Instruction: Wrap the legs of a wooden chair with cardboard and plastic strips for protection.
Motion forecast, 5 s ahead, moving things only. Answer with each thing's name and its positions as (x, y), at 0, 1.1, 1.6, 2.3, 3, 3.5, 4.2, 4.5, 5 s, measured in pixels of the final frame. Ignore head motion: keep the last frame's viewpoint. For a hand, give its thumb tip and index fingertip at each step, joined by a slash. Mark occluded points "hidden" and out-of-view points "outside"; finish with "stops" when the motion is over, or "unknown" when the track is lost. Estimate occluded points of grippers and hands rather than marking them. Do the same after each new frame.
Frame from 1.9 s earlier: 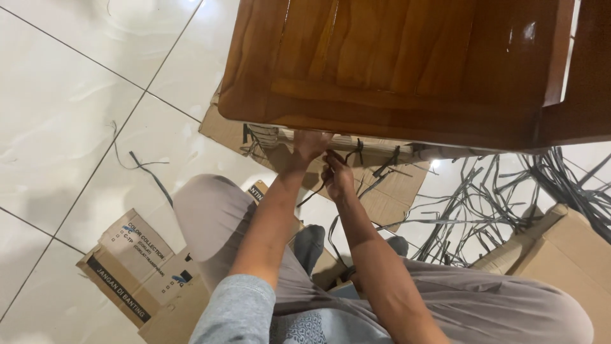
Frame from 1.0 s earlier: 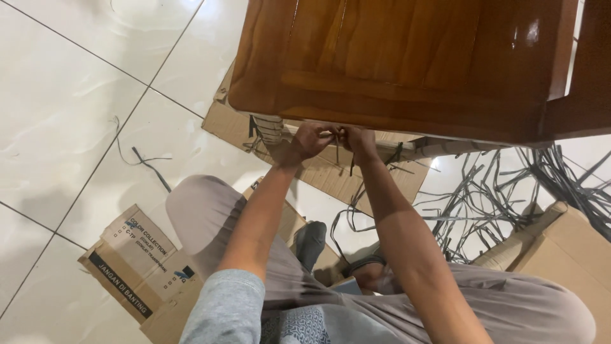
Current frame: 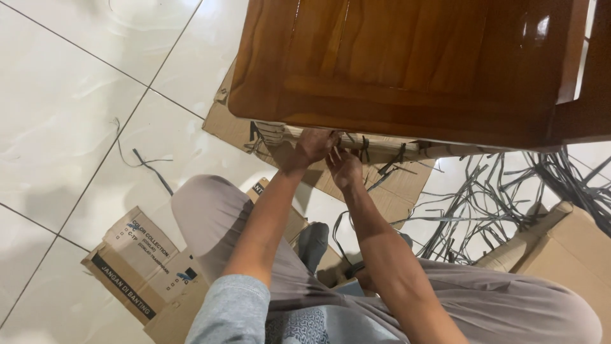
left hand: (341, 134)/(337, 134) (343, 142)/(346, 137) (341, 144)/(341, 139) (338, 141)/(341, 135) (340, 141)/(342, 135) (343, 144)/(342, 140) (333, 129)/(332, 130) (331, 127)/(329, 128) (339, 137)/(338, 137)
right hand: (341, 151)/(344, 143) (333, 160)/(331, 152) (338, 145)/(337, 144) (341, 142)/(341, 142) (339, 148)/(335, 150) (345, 145)/(345, 149) (337, 157)/(335, 161) (338, 158)/(336, 162) (343, 147)/(342, 145)

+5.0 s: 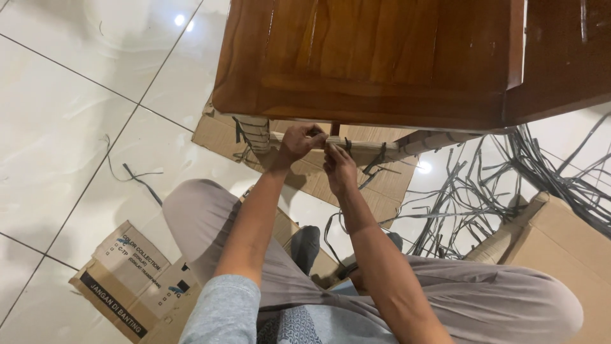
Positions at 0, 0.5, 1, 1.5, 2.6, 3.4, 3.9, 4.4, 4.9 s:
left hand: (326, 137)/(325, 137) (327, 137)/(326, 132) (323, 145)/(327, 129) (323, 144)/(325, 129) (323, 139)/(323, 135) (324, 135)/(320, 136) (322, 131)/(317, 134) (328, 140)/(322, 131) (334, 141)/(331, 125)
right hand: (331, 147)/(330, 145) (323, 145)/(323, 143) (325, 145)/(323, 143) (327, 144)/(329, 142) (326, 144)/(326, 141) (323, 142)/(323, 140) (324, 154)/(325, 156) (327, 172)/(326, 175) (349, 195)/(347, 198)

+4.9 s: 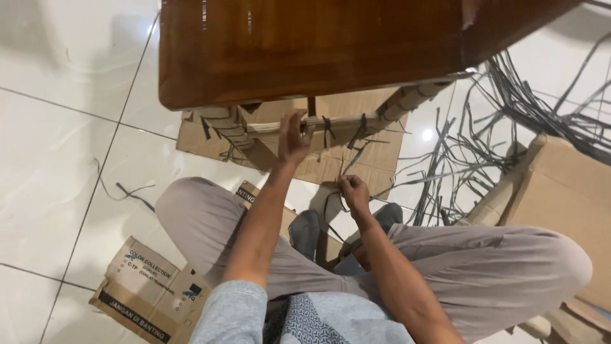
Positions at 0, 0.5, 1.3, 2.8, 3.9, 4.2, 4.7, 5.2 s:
long black plastic strip: (344, 178) (369, 185) (385, 181) stops
left hand: (316, 127)/(309, 112) (369, 177)/(373, 174) (373, 193)/(375, 193) (371, 190)/(373, 190) (370, 190)/(371, 189) (369, 191)/(370, 190) (368, 190)/(370, 188) (370, 187)/(373, 185)
right hand: (341, 178)/(340, 182) (371, 179)/(370, 183) (417, 199)/(416, 192) (387, 206)/(391, 209) (390, 198)/(396, 197) (396, 201)/(396, 202) (399, 184)/(396, 186) (424, 186)/(416, 188)

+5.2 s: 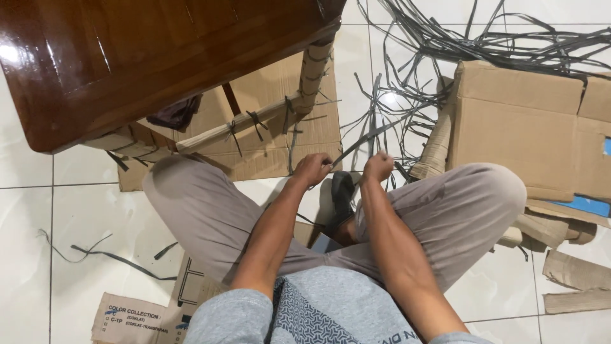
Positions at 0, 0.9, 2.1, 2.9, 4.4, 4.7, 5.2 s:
long black plastic strip: (344, 154) (346, 138) (300, 140) (232, 176) (222, 169) (210, 159) (208, 165)
left hand: (328, 167)/(331, 164) (338, 153)/(335, 157) (296, 134)/(295, 133) (195, 145)/(193, 136) (201, 139)/(202, 138) (198, 146)/(201, 146) (192, 149)/(195, 152)
right hand: (380, 149)/(375, 153) (357, 132)/(359, 135) (297, 138)/(300, 141) (244, 177)/(248, 179) (209, 158)/(213, 160) (212, 163)/(214, 161) (214, 173)/(216, 169)

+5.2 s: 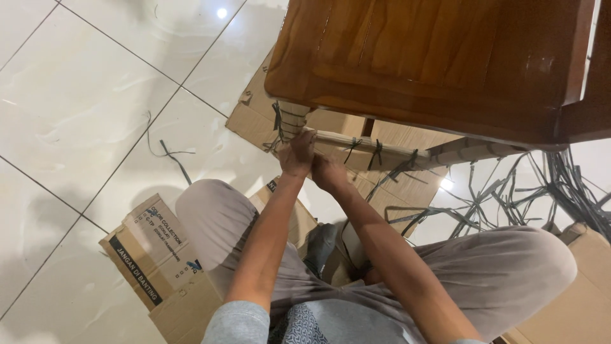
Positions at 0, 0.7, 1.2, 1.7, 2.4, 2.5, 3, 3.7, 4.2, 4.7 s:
long black plastic strip: (314, 156) (321, 128) (323, 135) (325, 146) (324, 142) (322, 143) (316, 138) (317, 134) (318, 129) (321, 125)
left hand: (316, 136)/(313, 139) (319, 137)/(318, 141) (317, 136)/(318, 136) (327, 136)/(322, 131) (328, 134)/(327, 132) (324, 135)/(322, 135) (318, 139)/(315, 142) (309, 141)/(307, 140) (313, 142)/(312, 145) (318, 121)/(318, 121)
right hand: (313, 165)/(315, 162) (327, 116)/(324, 119) (340, 118)/(330, 124) (325, 139)/(330, 137) (320, 152)/(321, 149) (319, 155)/(320, 150) (311, 154)/(312, 151) (320, 131)/(322, 135) (324, 119)/(325, 120) (320, 125)/(320, 123)

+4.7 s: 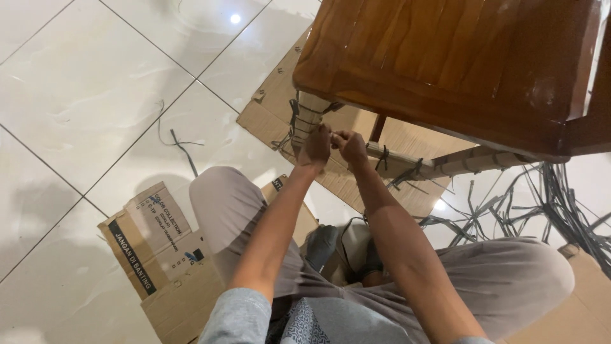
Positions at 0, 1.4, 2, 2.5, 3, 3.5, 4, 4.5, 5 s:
left hand: (329, 133)/(329, 133) (327, 138)/(327, 135) (327, 135)/(330, 131) (329, 140)/(329, 135) (330, 138)/(328, 140) (323, 136)/(316, 146) (323, 143)/(320, 144) (332, 142)/(333, 139) (330, 143)/(333, 138)
right hand: (331, 138)/(330, 135) (334, 138)/(336, 138) (333, 140)/(332, 136) (333, 138)/(333, 134) (332, 139)/(333, 135) (331, 151)/(332, 149) (337, 144)/(335, 146) (332, 145)/(330, 143) (333, 143)/(332, 141)

